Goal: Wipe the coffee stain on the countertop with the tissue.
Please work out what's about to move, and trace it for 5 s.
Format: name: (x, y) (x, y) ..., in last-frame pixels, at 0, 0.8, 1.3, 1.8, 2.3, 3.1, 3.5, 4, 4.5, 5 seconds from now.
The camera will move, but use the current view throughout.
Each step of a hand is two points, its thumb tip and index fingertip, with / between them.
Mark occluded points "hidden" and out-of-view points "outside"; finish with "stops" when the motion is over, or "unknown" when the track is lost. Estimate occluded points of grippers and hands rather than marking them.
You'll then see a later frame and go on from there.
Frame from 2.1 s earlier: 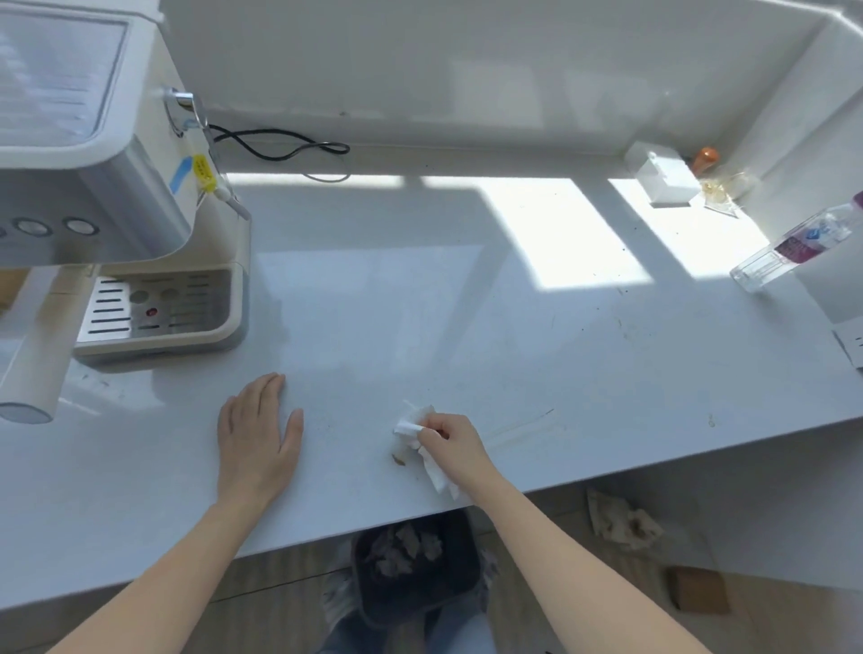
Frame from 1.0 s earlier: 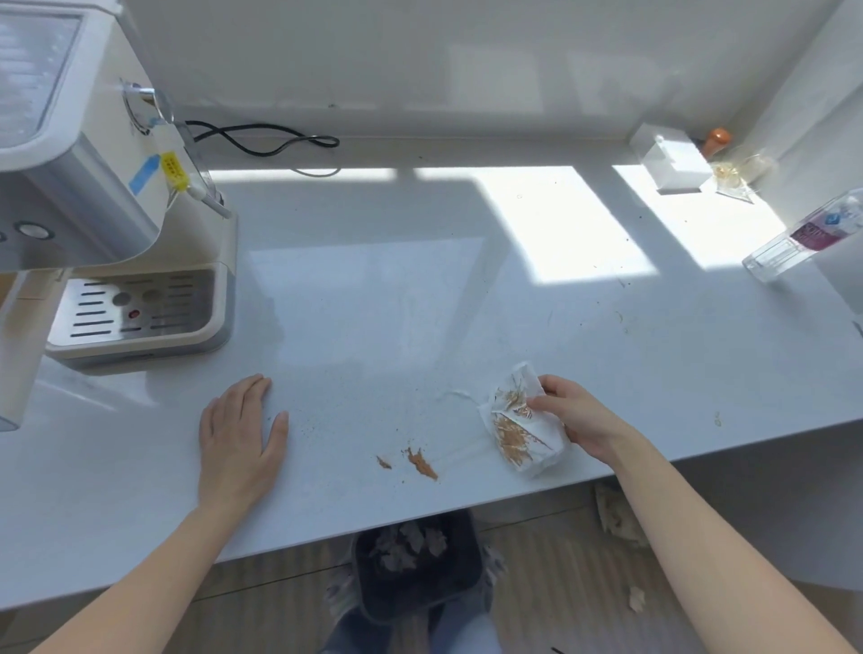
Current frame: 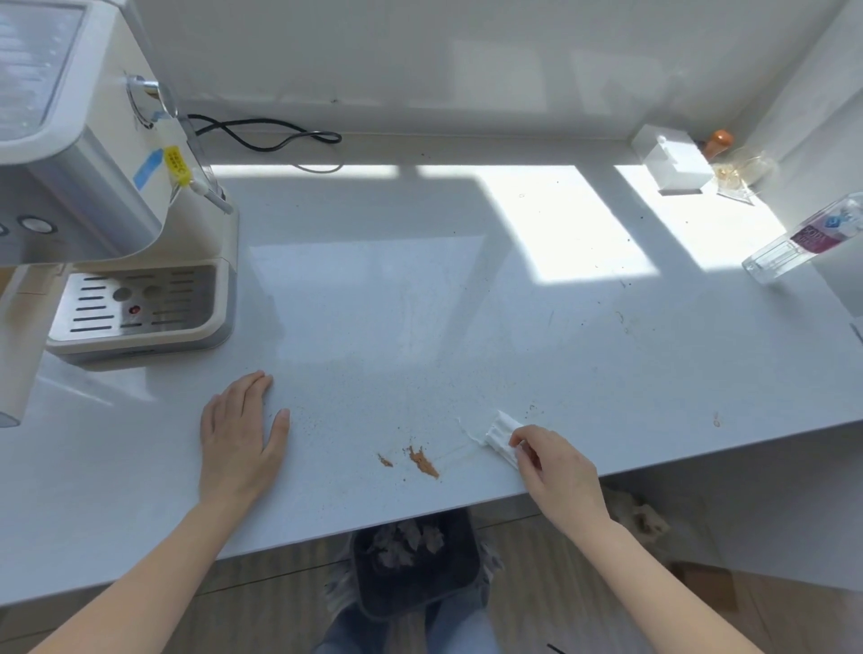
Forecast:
white tissue: (504, 440) (575, 376) (444, 432) (566, 338) (429, 442) (240, 395) (279, 482) (419, 344) (363, 484) (394, 482)
left hand: (283, 410)/(267, 382) (326, 377)/(318, 348) (329, 377)/(318, 348) (326, 375)/(318, 346) (319, 373)/(315, 347) (228, 429)/(216, 395) (233, 429)/(216, 394) (292, 448)/(269, 425) (295, 454)/(284, 435) (387, 497)/(380, 476)
right hand: (522, 449)/(515, 443) (589, 376)/(589, 381) (453, 423)/(453, 428) (575, 346)/(575, 348) (441, 431)/(441, 436) (265, 385)/(257, 389) (300, 460)/(289, 470) (428, 338)/(424, 339) (367, 469)/(365, 479) (385, 458)/(365, 467)

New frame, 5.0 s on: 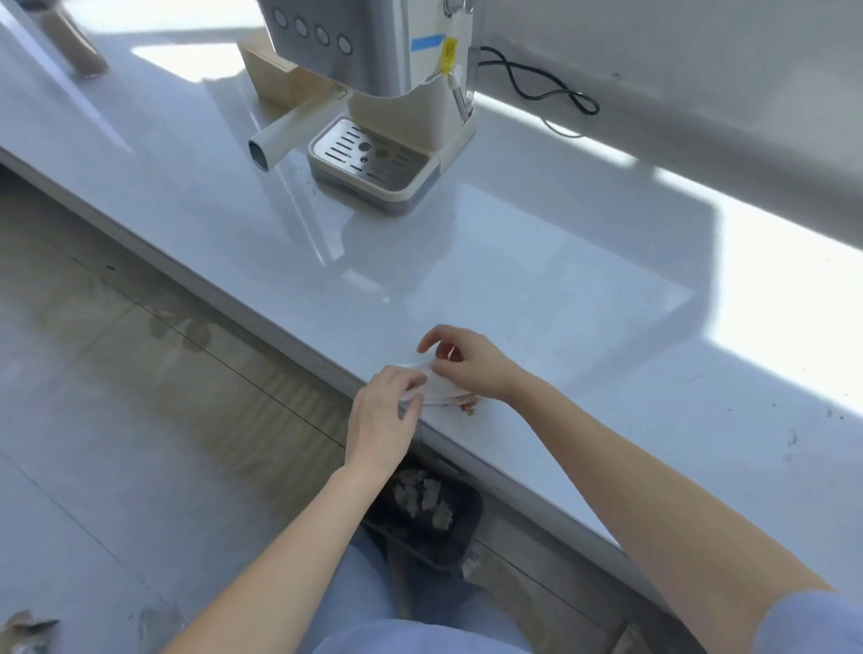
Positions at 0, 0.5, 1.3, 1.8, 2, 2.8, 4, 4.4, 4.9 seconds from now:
white tissue: (434, 386) (447, 386) (457, 403) (459, 398) (464, 401) hidden (452, 368) (464, 390) (437, 352)
left hand: (421, 391)/(428, 372) (420, 380)/(435, 364) (453, 403)/(456, 402) (478, 411)/(490, 417) (467, 392)/(494, 406) (434, 349)/(427, 327) (463, 366)/(449, 370) (434, 352)/(446, 331) (402, 337)/(406, 327)
right hand: (441, 362)/(423, 357) (473, 386)/(473, 390) (489, 398)/(481, 409) (460, 422)/(461, 403) (470, 409)/(462, 393) (480, 407)/(465, 388) (466, 372)/(454, 358) (484, 378)/(467, 374) (455, 348)/(437, 340)

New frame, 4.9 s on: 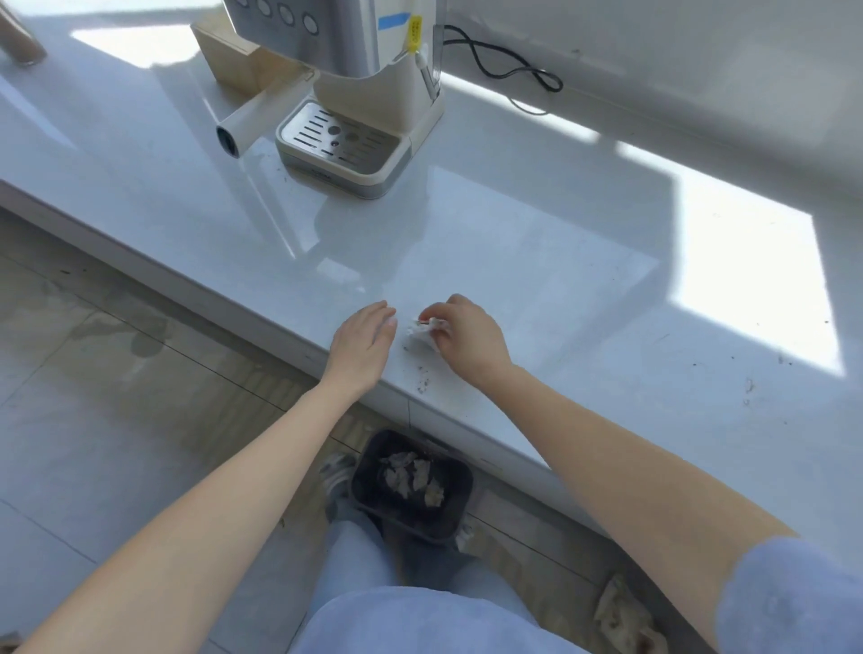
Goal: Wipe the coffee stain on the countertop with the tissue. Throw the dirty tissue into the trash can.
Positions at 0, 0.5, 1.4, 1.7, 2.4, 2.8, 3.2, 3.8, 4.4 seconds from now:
white tissue: (423, 330) (420, 395) (447, 351) (461, 404) (445, 249) (410, 365) (589, 312) (451, 372) (394, 471)
left hand: (388, 318)/(391, 309) (402, 318)/(403, 303) (406, 306)/(413, 278) (406, 305)/(413, 277) (408, 293)/(393, 263) (406, 289)/(391, 269) (413, 303)/(405, 283) (426, 321)/(421, 285) (402, 340)/(415, 326)
right hand: (441, 325)/(423, 319) (421, 382)/(415, 385) (470, 356)/(450, 350) (485, 405)/(453, 398) (467, 248)/(446, 244) (433, 357)/(411, 361) (598, 315)/(588, 305) (467, 385)/(450, 375) (399, 469)/(391, 468)

